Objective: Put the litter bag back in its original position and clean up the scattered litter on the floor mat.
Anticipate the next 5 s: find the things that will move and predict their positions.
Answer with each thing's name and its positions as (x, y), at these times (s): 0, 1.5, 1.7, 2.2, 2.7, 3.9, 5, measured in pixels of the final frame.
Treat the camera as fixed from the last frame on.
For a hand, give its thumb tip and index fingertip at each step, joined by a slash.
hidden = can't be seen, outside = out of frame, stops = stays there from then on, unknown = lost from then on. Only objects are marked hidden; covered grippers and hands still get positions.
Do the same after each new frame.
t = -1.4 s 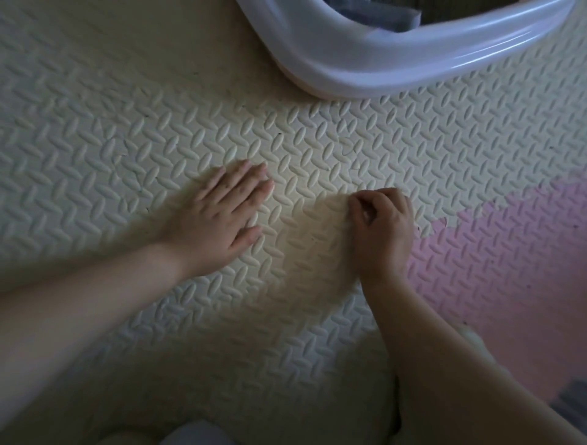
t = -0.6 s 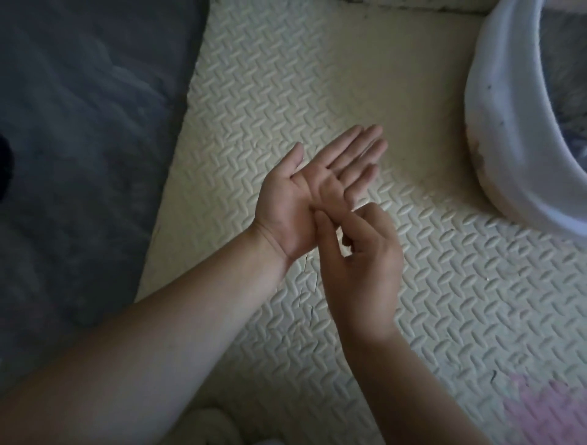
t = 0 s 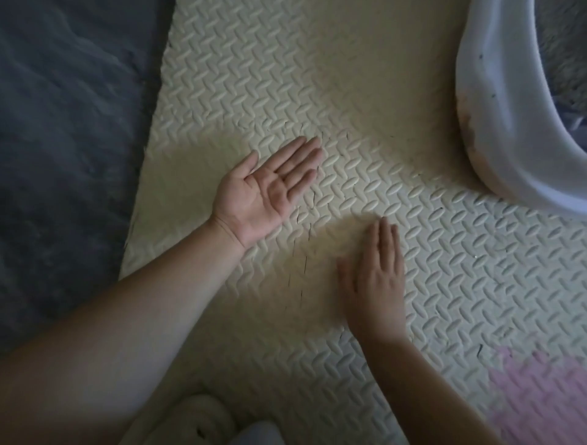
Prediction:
tiny cat litter granules: (260, 195) (273, 221) (282, 224) (344, 222) (349, 213) (359, 200) (349, 188)
left hand: (267, 155)/(313, 155) (283, 176)/(327, 189) (293, 179)/(338, 192) (358, 186)/(400, 192) (371, 180)/(412, 187) (374, 158)/(415, 164) (356, 143)/(402, 145)
right hand: (344, 252)/(380, 220) (368, 276)/(367, 273) (370, 266)/(370, 264) (369, 225)/(368, 214) (449, 205)/(451, 198) (390, 188)/(393, 193) (418, 204)/(430, 189)

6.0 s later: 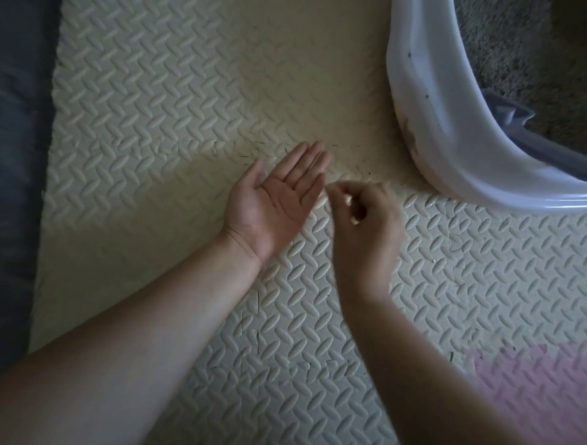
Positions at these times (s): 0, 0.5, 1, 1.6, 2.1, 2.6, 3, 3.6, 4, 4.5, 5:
tiny cat litter granules: (273, 206) (289, 214) (276, 209) (264, 221) (262, 220) (264, 210) (206, 228) (147, 261) (155, 250) (152, 259) (154, 262)
left hand: (267, 158)/(318, 151) (278, 149)/(338, 141) (266, 148)/(325, 137) (258, 156)/(312, 152) (256, 158)/(309, 153) (251, 146)/(314, 135) (195, 162)/(255, 151) (130, 196)/(187, 177) (144, 187)/(199, 170) (145, 191)/(202, 176) (145, 193)/(204, 179)
right hand: (332, 187)/(330, 189) (303, 220)/(298, 213) (324, 244)/(317, 234) (375, 167)/(376, 165) (348, 172)/(342, 175) (280, 242)/(275, 216) (291, 273)/(289, 249) (263, 271)/(300, 226) (252, 243)/(282, 197) (289, 265)/(287, 225) (293, 238)/(296, 210)

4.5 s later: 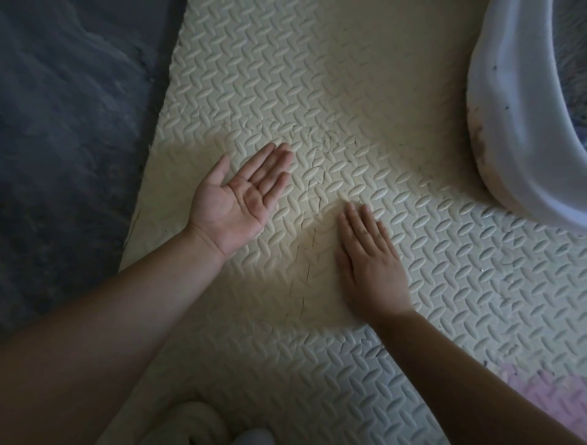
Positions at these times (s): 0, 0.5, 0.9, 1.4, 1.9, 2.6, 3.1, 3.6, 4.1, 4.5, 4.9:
tiny cat litter granules: (229, 215) (230, 217) (230, 217) (229, 220) (260, 211) (257, 200) (248, 203) (246, 209) (251, 206) (258, 195) (270, 179)
left hand: (235, 156)/(284, 151) (235, 157)/(285, 154) (235, 159)/(284, 156) (233, 159)/(282, 157) (258, 148)/(315, 142) (251, 133)/(313, 121) (245, 137)/(303, 126) (245, 143)/(301, 135) (249, 140)/(306, 135) (254, 130)/(311, 125) (263, 114)/(325, 107)
right hand: (342, 245)/(346, 209) (350, 221)/(357, 196) (344, 215)/(357, 197) (337, 212)/(342, 202) (271, 213)/(301, 197) (289, 238)/(287, 208) (337, 226)/(348, 200) (329, 231)/(353, 195) (351, 168)/(350, 156) (357, 155)/(356, 154) (302, 171)/(302, 168)

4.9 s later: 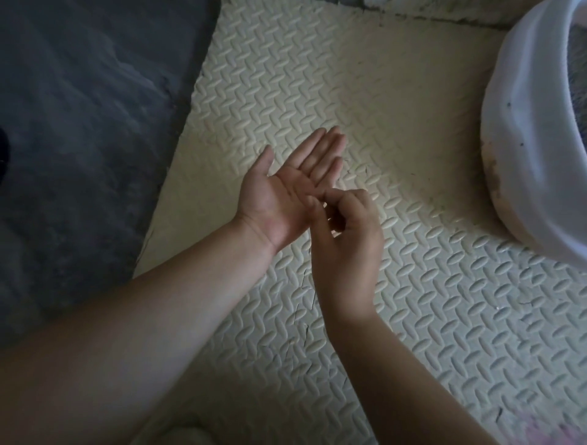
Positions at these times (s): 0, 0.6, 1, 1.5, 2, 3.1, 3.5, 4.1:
tiny cat litter granules: (279, 206) (272, 174) (278, 98) hidden hidden hidden hidden hidden
left hand: (275, 144)/(335, 139) (249, 107)/(322, 82) outside unknown
right hand: (309, 201)/(310, 198) (314, 223)/(315, 168) (365, 151)/(358, 49) unknown

